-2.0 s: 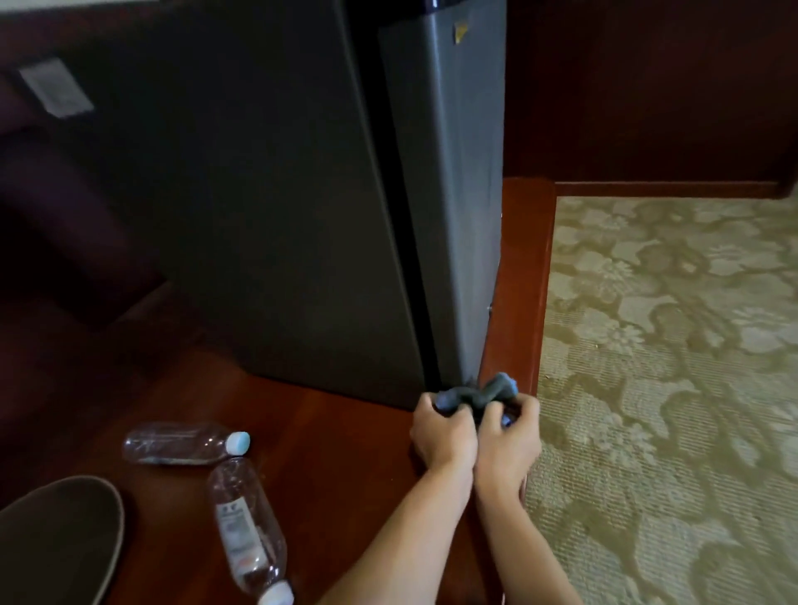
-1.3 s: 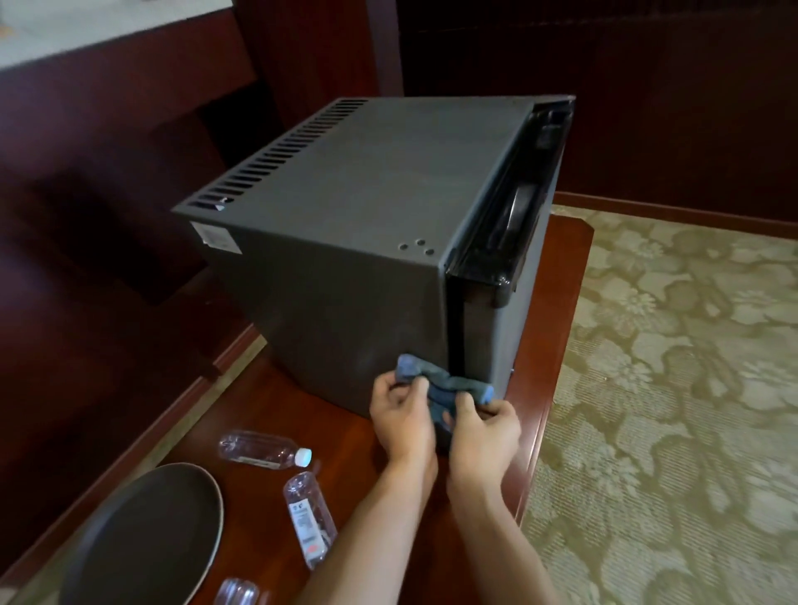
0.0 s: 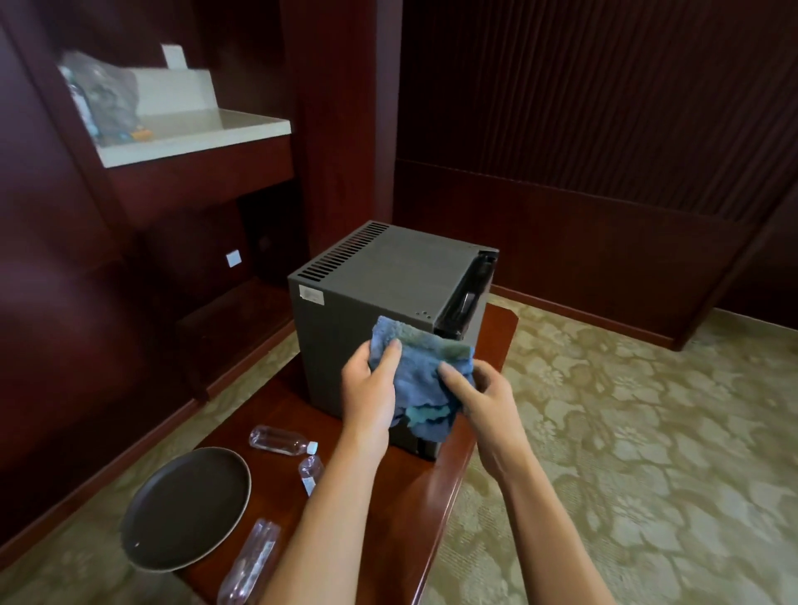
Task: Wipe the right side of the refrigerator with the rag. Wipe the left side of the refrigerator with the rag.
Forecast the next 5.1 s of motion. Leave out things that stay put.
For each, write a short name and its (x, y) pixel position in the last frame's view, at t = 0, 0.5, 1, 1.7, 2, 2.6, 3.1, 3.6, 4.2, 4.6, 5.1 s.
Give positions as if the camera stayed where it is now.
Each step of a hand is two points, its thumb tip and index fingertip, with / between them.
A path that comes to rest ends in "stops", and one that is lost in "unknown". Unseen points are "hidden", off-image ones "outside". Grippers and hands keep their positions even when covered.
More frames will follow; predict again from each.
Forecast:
blue rag: (420, 374) (545, 378) (629, 341) (597, 294) (623, 284) (625, 252) (566, 243) (521, 234) (515, 238) (510, 256) (517, 277)
left hand: (398, 344)/(405, 344) (505, 346)/(513, 349) (620, 329)/(625, 326) (582, 286)/(585, 275) (627, 264)/(622, 278) (614, 231)/(614, 240) (558, 231)/(556, 236) (513, 231)/(512, 231) (514, 237)/(517, 241) (511, 260)/(515, 259) (522, 284)/(522, 282)
right hand: (439, 362)/(444, 355) (566, 368)/(563, 365) (613, 351)/(617, 330) (604, 277)/(599, 272) (609, 257)/(602, 257) (638, 229)/(620, 239) (573, 230)/(564, 231) (521, 228)/(515, 220) (507, 233)/(506, 232) (499, 250)/(498, 250) (509, 269)/(505, 270)

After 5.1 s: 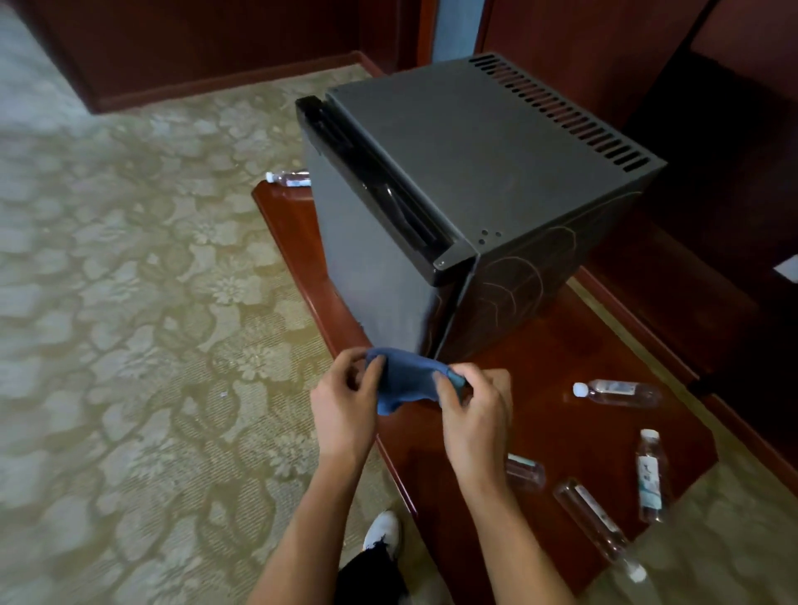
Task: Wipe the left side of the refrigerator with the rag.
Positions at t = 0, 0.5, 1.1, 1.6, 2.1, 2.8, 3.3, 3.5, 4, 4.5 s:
blue rag: (409, 378) (422, 306) (422, 308) (418, 290) (430, 292) (429, 300) (410, 351) (409, 366) (403, 387) (374, 345)
left hand: (378, 358)/(380, 358) (399, 284)/(395, 287) (413, 293)/(402, 290) (400, 263)/(399, 270) (411, 271)/(414, 275) (412, 274)/(413, 278) (398, 332)/(400, 336) (396, 350)/(398, 352) (391, 382)/(391, 378) (374, 351)/(362, 334)
right hand: (439, 374)/(446, 370) (448, 302)/(468, 293) (432, 310)/(444, 303) (430, 299)/(441, 300) (443, 298)/(446, 301) (446, 298)/(452, 297) (423, 356)/(426, 355) (419, 371)/(422, 369) (408, 399)/(412, 394) (376, 370)/(383, 355)

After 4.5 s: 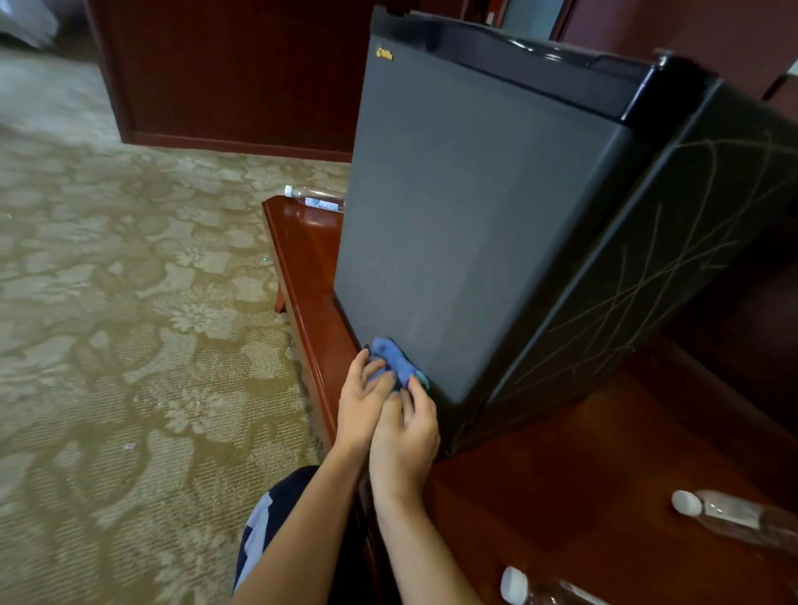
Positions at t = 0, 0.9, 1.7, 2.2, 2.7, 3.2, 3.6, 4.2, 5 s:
blue rag: (395, 363) (374, 335) (437, 432) (463, 449) (617, 284) (657, 179) (630, 215) (642, 191) (629, 203)
left hand: (391, 378)/(375, 353) (367, 351)/(371, 324) (436, 440)/(412, 394) (438, 435)/(431, 437) (584, 257)/(570, 273) (641, 163)/(622, 180) (615, 207)/(602, 224) (628, 183)/(619, 193) (615, 210)/(596, 229)
right hand: (399, 396)/(411, 377) (368, 362)/(390, 336) (442, 442)/(469, 430) (485, 444)/(492, 438) (658, 261)/(681, 271) (687, 123)/(732, 133) (643, 177)/(684, 190) (667, 142)/(702, 159) (651, 160)/(684, 196)

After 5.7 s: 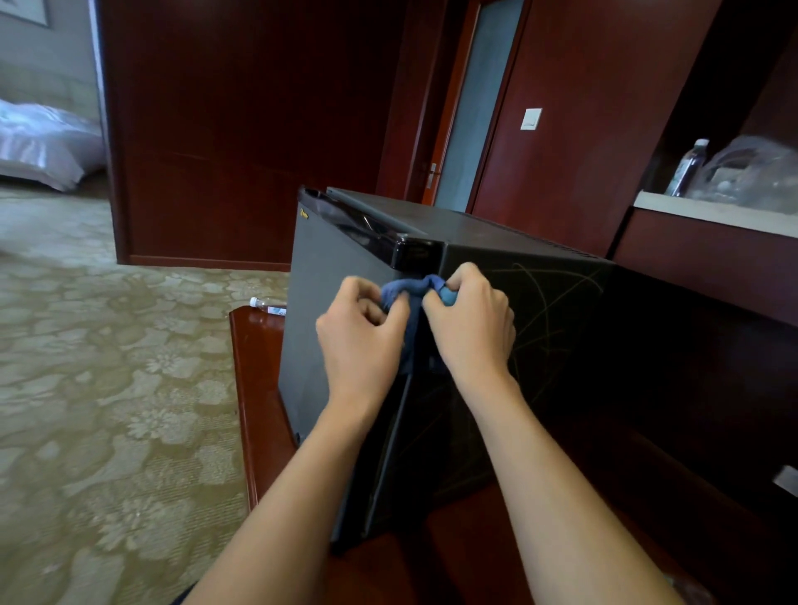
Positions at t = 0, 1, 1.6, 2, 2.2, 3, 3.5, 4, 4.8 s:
blue rag: (415, 306) (400, 350) (378, 437) (385, 404) (387, 401) (363, 502) (364, 496) (365, 493) (370, 472)
left hand: (396, 299)/(384, 310) (384, 358)/(370, 372) (372, 450)/(360, 457) (372, 424)/(361, 435) (377, 415)/(366, 425) (356, 517)/(344, 525) (354, 511)/(342, 522) (362, 508)/(350, 516) (363, 488)/(351, 496)
right hand: (433, 285)/(447, 293) (419, 334)/(432, 346) (389, 422)/(403, 432) (401, 398)/(414, 409) (400, 391)/(413, 403) (371, 489)/(382, 498) (374, 486)/(382, 497) (373, 484)/(383, 494) (378, 461)/(392, 471)

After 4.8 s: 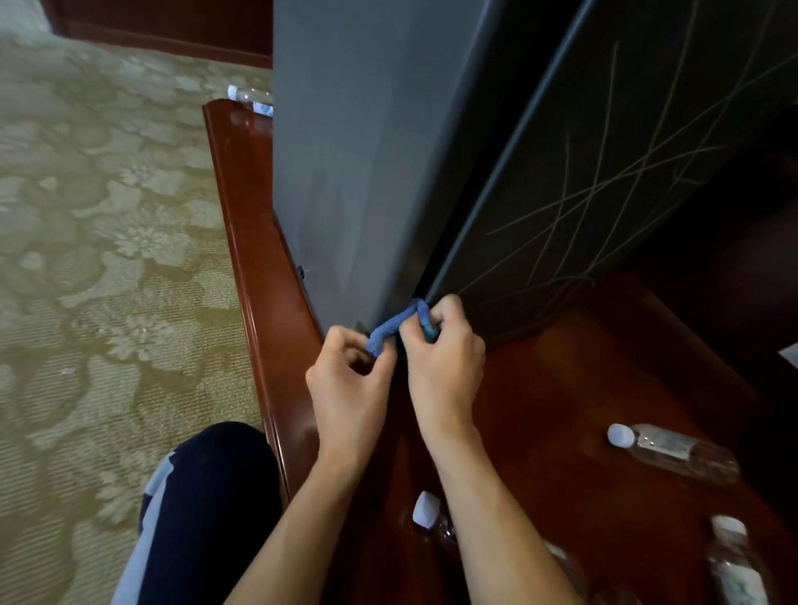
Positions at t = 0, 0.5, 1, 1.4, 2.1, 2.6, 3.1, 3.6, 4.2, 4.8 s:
blue rag: (399, 324) (369, 387) (372, 385) (369, 396) (370, 401) (338, 397) (331, 365) (351, 388) (395, 405) (400, 396)
left hand: (389, 341)/(374, 352) (355, 398)/(345, 402) (359, 391)/(347, 400) (355, 398)/(344, 404) (352, 400)/(341, 411) (315, 380)/(310, 380) (319, 350)/(323, 339) (328, 367)/(335, 354) (374, 381)/(366, 395) (375, 379)/(370, 392)
right hand: (411, 312)/(430, 326) (380, 378)/(392, 380) (386, 366)/(398, 373) (382, 379)/(397, 378) (381, 382)/(384, 391) (355, 390)/(362, 395) (328, 392)/(323, 392) (369, 394)/(369, 397) (394, 385)/(400, 389) (413, 375)/(415, 376)

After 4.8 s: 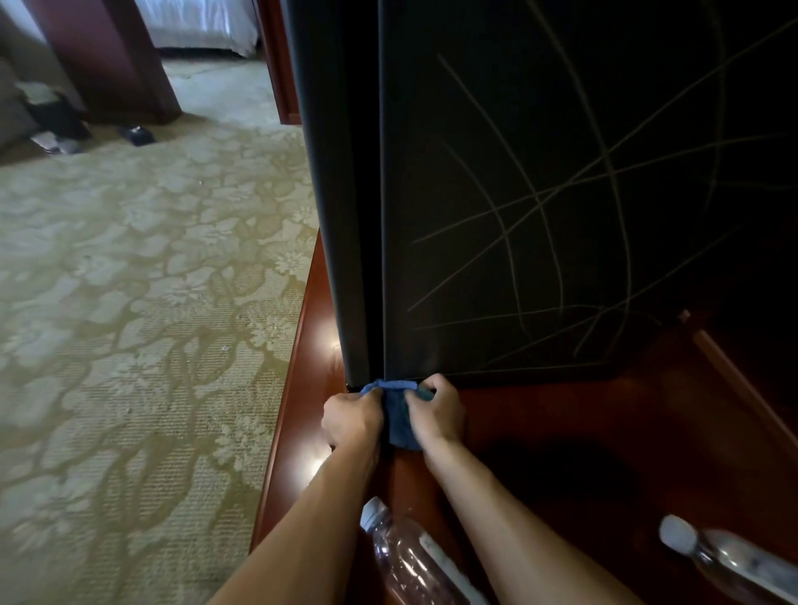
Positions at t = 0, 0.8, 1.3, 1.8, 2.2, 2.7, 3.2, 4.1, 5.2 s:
blue rag: (397, 407) (410, 413) (411, 402) (419, 391) (405, 388) (477, 384) (421, 386) (608, 375) (386, 387)
left hand: (377, 385)/(373, 397) (379, 411)/(387, 403) (381, 393)/(389, 401) (401, 392)/(396, 400) (392, 391)/(391, 393) (468, 388)/(461, 384) (404, 387)/(401, 386) (597, 380)/(586, 378) (358, 389)/(360, 391)
right hand: (411, 388)/(415, 391) (430, 399)/(433, 387) (428, 392)/(433, 392) (437, 387)/(445, 385) (420, 385)/(433, 388) (492, 383)/(490, 386) (437, 383)/(448, 381) (635, 367)/(649, 369) (413, 385)/(415, 377)

